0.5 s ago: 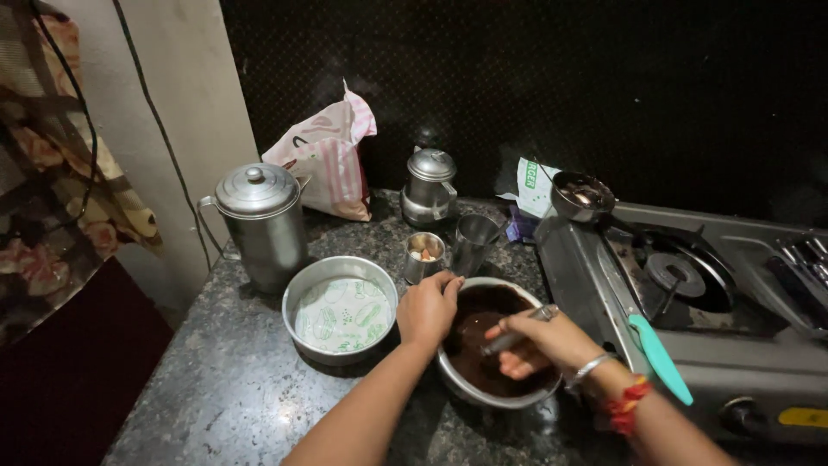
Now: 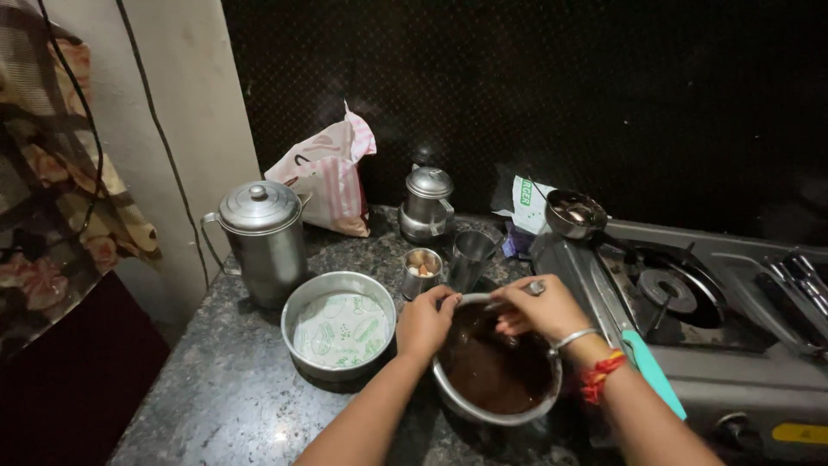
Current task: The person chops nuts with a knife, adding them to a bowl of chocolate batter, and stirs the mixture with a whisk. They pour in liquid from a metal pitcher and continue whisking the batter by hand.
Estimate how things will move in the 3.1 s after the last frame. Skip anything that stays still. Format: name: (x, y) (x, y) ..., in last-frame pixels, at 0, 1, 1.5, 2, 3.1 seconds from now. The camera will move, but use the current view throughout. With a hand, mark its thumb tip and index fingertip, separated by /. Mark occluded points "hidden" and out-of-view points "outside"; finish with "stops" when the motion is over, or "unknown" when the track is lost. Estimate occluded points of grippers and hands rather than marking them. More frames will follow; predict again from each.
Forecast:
metal wire whisk: (512, 324) (543, 363) (524, 368) (508, 365) (585, 274)
right hand: (504, 293)/(497, 299) (538, 346)/(528, 363) (521, 347)/(512, 363) (508, 337)/(499, 358) (614, 246)/(586, 268)

